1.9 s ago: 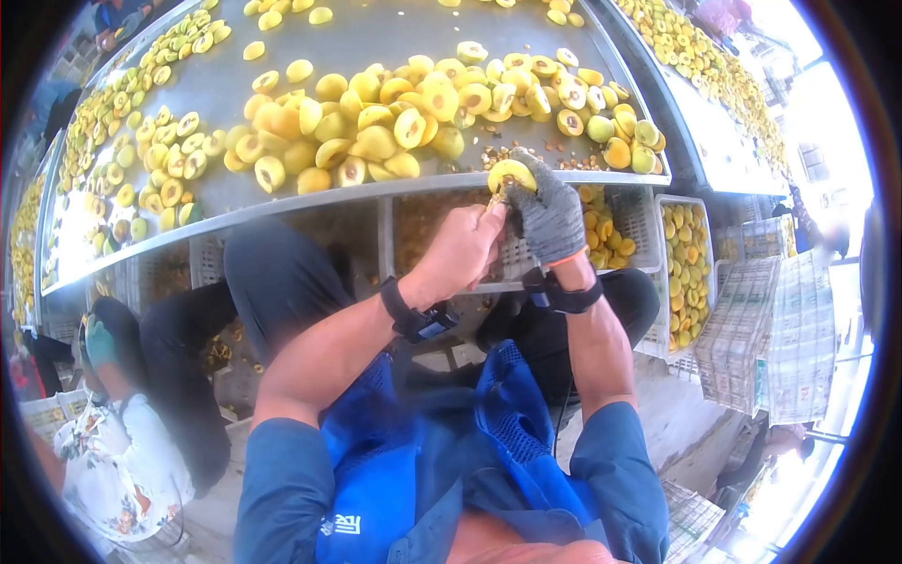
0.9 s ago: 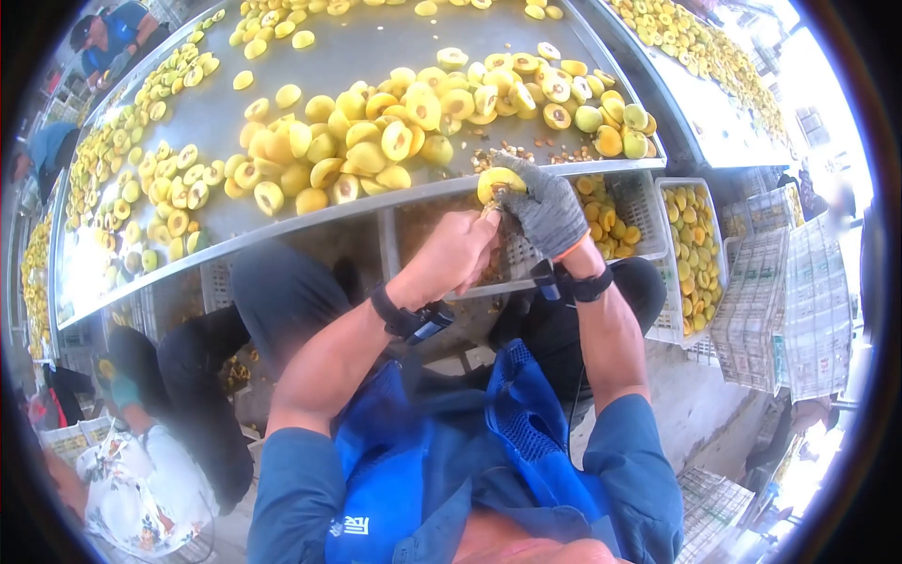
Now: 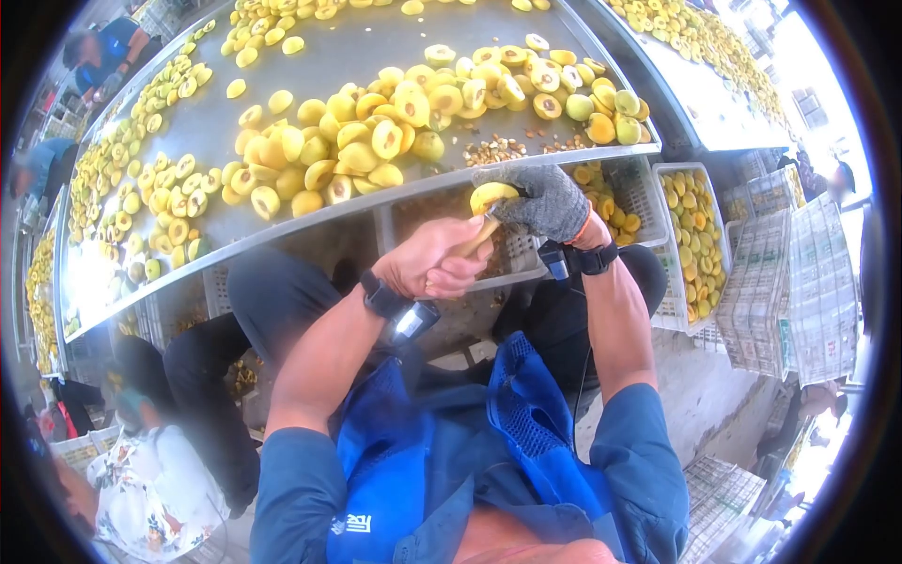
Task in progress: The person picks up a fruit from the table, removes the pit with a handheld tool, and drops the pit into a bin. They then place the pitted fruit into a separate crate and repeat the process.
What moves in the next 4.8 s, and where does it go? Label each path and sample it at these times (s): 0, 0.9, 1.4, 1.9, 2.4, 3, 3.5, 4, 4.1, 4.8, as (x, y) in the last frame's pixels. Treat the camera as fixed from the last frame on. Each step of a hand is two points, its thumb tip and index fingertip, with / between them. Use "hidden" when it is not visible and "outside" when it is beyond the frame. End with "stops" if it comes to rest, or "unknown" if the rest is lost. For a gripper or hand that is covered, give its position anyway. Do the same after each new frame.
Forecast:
wooden-handled pitting tool: (482, 234) (486, 257) (473, 225) (465, 219) (464, 210) (467, 189) (459, 186) (471, 193) (474, 194) (481, 207)
yellow peach half: (493, 195) (499, 218) (505, 188) hidden hidden hidden hidden hidden hidden hidden
yellow peach half: (547, 106) (547, 106) (547, 106) (547, 106) (531, 106) (495, 146) (473, 160) (485, 165) (486, 165) (492, 176)
left hand: (480, 216)/(481, 255) (483, 240)/(482, 279) (469, 231)/(454, 247) (472, 228)/(450, 233) (473, 218)/(447, 228) (471, 196)/(467, 219) (463, 189)/(467, 221) (477, 194)/(484, 232) (478, 196)/(485, 232) (485, 200)/(467, 248)
right hand: (493, 207)/(483, 188) (504, 238)/(487, 198) (511, 199)/(509, 170) (604, 172)/(619, 154) (532, 114)/(545, 106) (496, 156)/(497, 129) (477, 175)/(485, 142) (485, 175)/(492, 142) (487, 176)/(495, 142) (495, 186)/(491, 168)

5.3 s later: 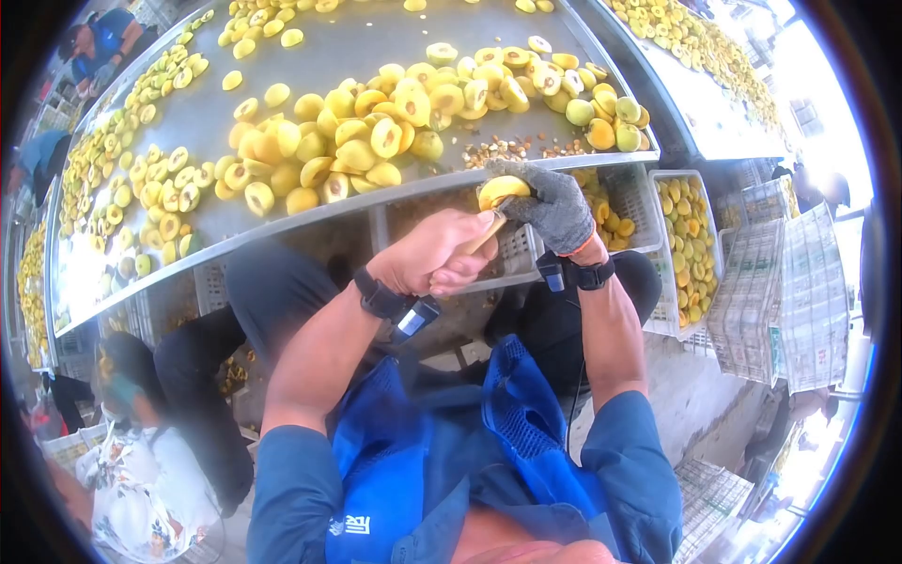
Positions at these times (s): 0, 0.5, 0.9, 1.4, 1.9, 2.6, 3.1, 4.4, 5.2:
wooden-handled pitting tool: (486, 231) (488, 251) (484, 235) (484, 250) (479, 239) (485, 248) (479, 239) (419, 186) (385, 175)
yellow peach half: (503, 190) (507, 213) (496, 193) (502, 211) (499, 195) (503, 204) (533, 191) hidden hidden
pile of peach halves: (389, 120) (389, 120) (389, 120) (389, 120) (389, 120) (389, 120) (389, 120) (397, 115) (416, 135)
left hand: (489, 213)/(480, 259) (494, 231)/(477, 274) (483, 215)/(489, 258) (485, 229)/(485, 271) (481, 217)/(481, 260) (484, 224)/(483, 271) (483, 222)/(472, 267) (429, 199)/(422, 208) (391, 179)/(401, 204)
right hand: (502, 205)/(497, 177) (507, 232)/(492, 194) (496, 207)/(491, 165) (498, 226)/(494, 189) (498, 210)/(495, 168) (508, 223)/(503, 186) (518, 207)/(524, 158) (491, 99)/(504, 91) (523, 50)/(528, 48)

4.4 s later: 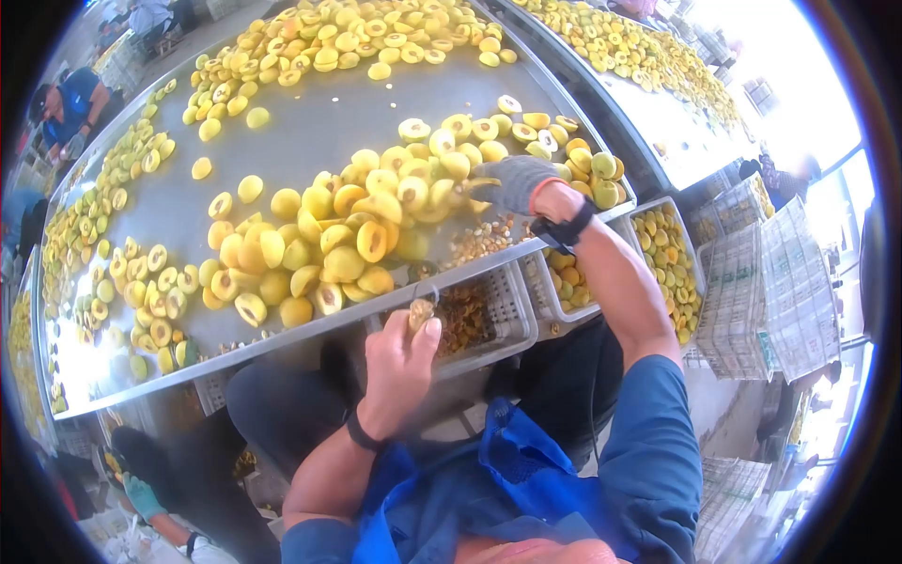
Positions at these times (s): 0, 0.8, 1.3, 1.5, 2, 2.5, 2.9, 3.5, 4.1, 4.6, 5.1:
wooden-handled pitting tool: (421, 310) (385, 301) (380, 301) (370, 294) (381, 293) (397, 295) (404, 294) (427, 286) (455, 309) (469, 316) (474, 311)
yellow peach half: hidden hidden hidden hidden hidden hidden hidden (539, 197) (481, 280) (482, 291) (477, 295)
left hand: (434, 325)/(427, 329) (393, 307)/(405, 327) (386, 307)/(403, 331) (379, 301)/(392, 321) (388, 296)/(401, 321) (407, 304)/(418, 319) (414, 303)/(422, 319) (438, 297)/(443, 314) (463, 314)/(455, 333) (475, 327)/(461, 343) (478, 317)/(479, 345)
right hand: (475, 191)/(485, 175) (493, 113)/(497, 108) (493, 129)/(497, 125) (538, 109)/(542, 103) (465, 126)/(472, 122) (464, 198)/(460, 175) (530, 206)/(539, 182) (545, 190)/(541, 174) (501, 286)/(476, 251) (478, 297)/(469, 267) (475, 300)/(475, 271)

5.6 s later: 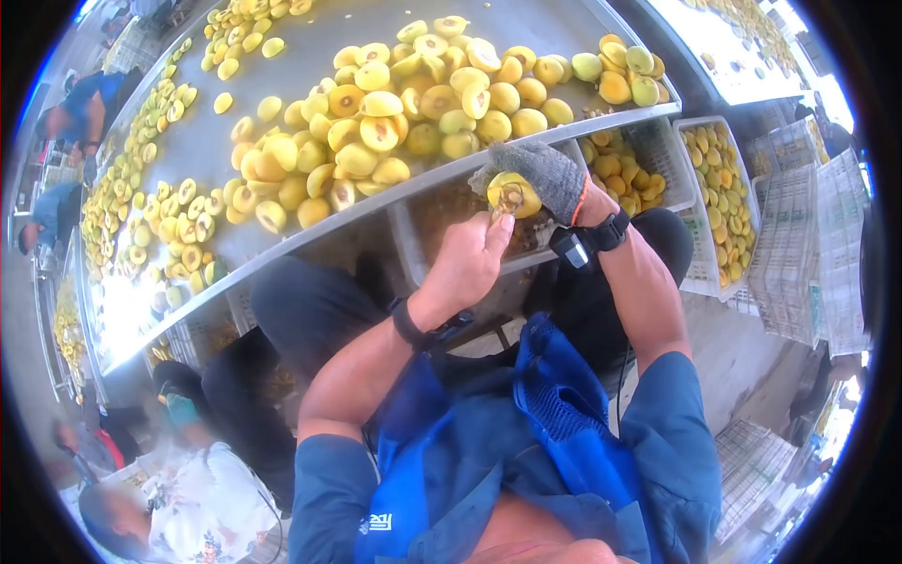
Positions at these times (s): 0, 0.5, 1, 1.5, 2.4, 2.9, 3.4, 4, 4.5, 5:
wooden-handled pitting tool: (503, 210) (492, 194) (509, 223) (509, 224) (499, 229) (476, 210) (482, 209) (482, 198) (488, 197) (490, 192)
yellow peach half: (513, 195) (502, 172) (518, 197) (514, 195) (523, 173) (580, 152) hidden hidden hidden hidden
yellow peach half: (548, 69) (548, 69) (548, 69) (548, 69) (548, 69) (548, 69) (547, 72) (541, 105) (500, 173) (499, 170)
left hand: (509, 216)/(497, 238) (491, 201)/(496, 242) (513, 222)/(504, 272) (513, 218)/(508, 267) (494, 203)/(503, 250) (484, 218)/(462, 230) (490, 218)/(473, 229) (487, 210)/(475, 231) (491, 207)/(485, 231) (493, 200)/(492, 235)
right hand: (503, 196)/(486, 162) (499, 183)/(491, 140) (520, 208)/(492, 172) (519, 206)/(495, 166) (508, 195)/(499, 150) (579, 164)/(576, 129) (558, 70)/(545, 55) (547, 125)/(538, 94) (513, 205)/(494, 153) (501, 179)/(496, 136)

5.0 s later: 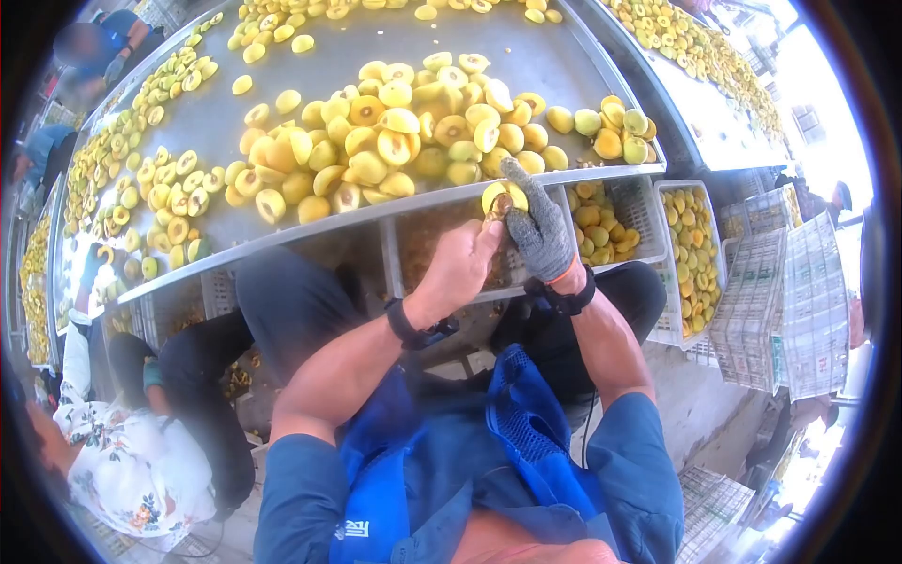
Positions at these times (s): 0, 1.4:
wooden-handled pitting tool: (495, 216) (513, 262)
yellow peach half: (505, 199) (524, 223)
left hand: (497, 223)/(490, 255) (517, 244)/(488, 291)
right hand: (507, 206)/(509, 168) (525, 238)/(514, 193)

